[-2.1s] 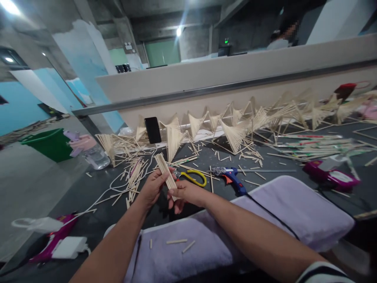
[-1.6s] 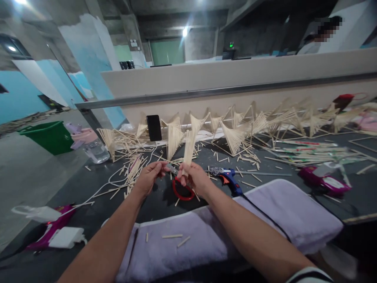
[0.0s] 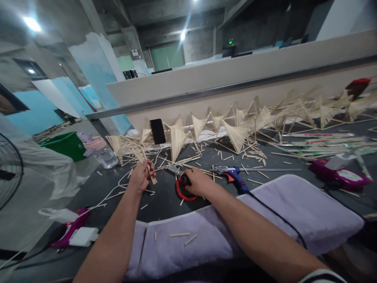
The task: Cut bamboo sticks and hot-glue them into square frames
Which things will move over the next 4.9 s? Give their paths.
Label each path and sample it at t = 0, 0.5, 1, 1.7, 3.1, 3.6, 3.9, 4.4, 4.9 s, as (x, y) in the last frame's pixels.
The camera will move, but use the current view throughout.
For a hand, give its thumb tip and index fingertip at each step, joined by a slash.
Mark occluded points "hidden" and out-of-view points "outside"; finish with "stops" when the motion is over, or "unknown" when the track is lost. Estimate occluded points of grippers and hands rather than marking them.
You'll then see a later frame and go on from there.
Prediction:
bundle of bamboo sticks: (146, 165) (145, 170) (155, 172) (144, 165) (203, 159) (220, 153) (226, 149) (220, 153) (222, 153)
red and yellow scissors: (185, 179) (182, 181) (180, 184) (204, 174) (175, 215) stops
left hand: (149, 160)/(149, 163) (147, 162)/(150, 165) (158, 164)/(161, 168) (148, 160)/(149, 164) (200, 167)/(198, 170) (197, 170)/(200, 173) (182, 173)/(184, 175) (207, 191)/(221, 190) (195, 187)/(197, 189)
right hand: (187, 187)/(185, 175) (179, 181)/(177, 176) (182, 194)/(175, 186) (207, 184)/(202, 177) (204, 147)/(192, 153) (236, 131)/(230, 137) (234, 132)/(230, 137) (228, 135)/(225, 140) (227, 136)/(225, 141)

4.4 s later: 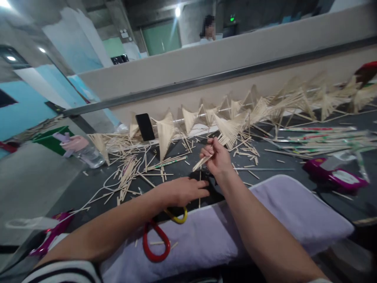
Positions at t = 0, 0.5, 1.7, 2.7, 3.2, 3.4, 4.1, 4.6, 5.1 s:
bundle of bamboo sticks: (206, 156) (208, 156) (202, 159) (190, 169) (190, 174) (189, 180) (188, 180) (189, 181) (183, 182)
left hand: (192, 196)/(207, 195) (180, 191)/(182, 193) (152, 178)/(153, 178) (144, 170)/(150, 167) (141, 167)/(144, 166) (143, 168)/(146, 167) (136, 166)/(140, 163) (166, 172)/(170, 171) (166, 175)/(171, 173)
right hand: (215, 136)/(211, 142) (215, 136)/(211, 142) (201, 144)/(197, 149) (182, 162)/(181, 161) (180, 169)/(180, 166) (179, 176)/(179, 169) (178, 175)/(178, 174) (178, 175)/(178, 176) (174, 177)/(173, 175)

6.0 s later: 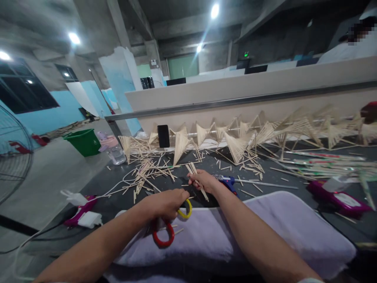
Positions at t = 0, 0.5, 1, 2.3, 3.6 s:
bundle of bamboo sticks: (197, 181) (203, 173) (209, 164) (211, 171) (208, 170)
red and yellow scissors: (170, 218) (181, 193) (202, 174) (208, 172) (205, 175)
left hand: (174, 213)/(187, 205) (188, 192)/(210, 182) (190, 179)/(205, 169) (172, 187)/(177, 183) (174, 222)/(173, 223)
right hand: (189, 176)/(189, 175) (188, 174)/(185, 178) (202, 159)/(195, 158) (207, 159)/(201, 154) (202, 163)/(195, 159)

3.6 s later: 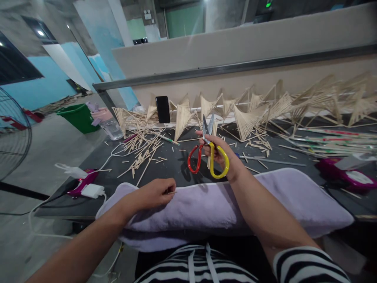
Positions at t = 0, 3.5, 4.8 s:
bundle of bamboo sticks: (212, 145) (204, 150) (195, 162)
red and yellow scissors: (208, 150) (195, 156) (174, 168)
left hand: (174, 195)/(173, 196) (145, 207)/(153, 206) (113, 212)/(114, 212)
right hand: (206, 137)/(198, 134) (197, 142)/(190, 139) (183, 157)/(181, 154)

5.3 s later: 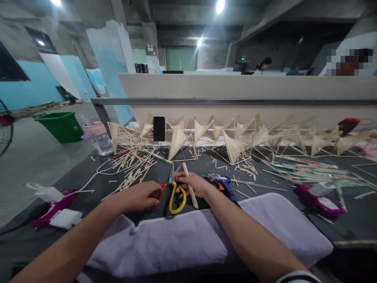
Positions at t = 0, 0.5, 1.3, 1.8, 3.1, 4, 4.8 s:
bundle of bamboo sticks: (190, 186) (191, 182) (185, 181) (173, 182) hidden (144, 200) (144, 200)
red and yellow scissors: (169, 191) (161, 195) (129, 187) stops
single bamboo stick: hidden hidden hidden hidden (187, 186) (188, 188) (187, 176)
left hand: (157, 201)/(162, 198) (156, 192)/(166, 180) (174, 173)/(176, 168) (172, 169)/(172, 173) (167, 183)/(170, 177) (168, 176)/(172, 170) (168, 180)/(171, 180)
right hand: (178, 179)/(176, 176) (178, 181)/(175, 178) (179, 173)/(176, 178) (174, 183)/(171, 184) (177, 176)/(175, 178) (178, 177)/(175, 183) (183, 170)/(182, 172)

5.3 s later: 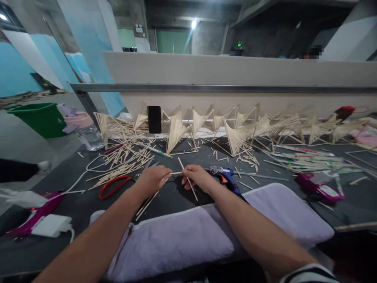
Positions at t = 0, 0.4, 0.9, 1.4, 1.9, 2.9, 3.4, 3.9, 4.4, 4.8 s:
single bamboo stick: (176, 174) (179, 153) (166, 162) (167, 176) (179, 180) (166, 172) (165, 172) (163, 162) (165, 168) (166, 165)
single bamboo stick: (188, 179) (193, 169) (186, 175) (188, 191) (188, 196) (176, 189) (175, 190) (178, 183) stops
left hand: (170, 176)/(173, 173) (172, 190)/(175, 192) (175, 171)/(177, 164) (175, 184)/(180, 177) (173, 187)/(176, 187) (162, 176)/(166, 175) (164, 175)/(172, 171) (159, 165)/(165, 162) (165, 167)/(166, 169) (165, 166)/(165, 169)
right hand: (181, 171)/(183, 175) (192, 160)/(190, 163) (182, 165)/(182, 170) (185, 180)/(184, 169) (187, 180)/(184, 173) (181, 178)/(176, 173) (174, 196)/(169, 185) (176, 191)/(175, 177) stops

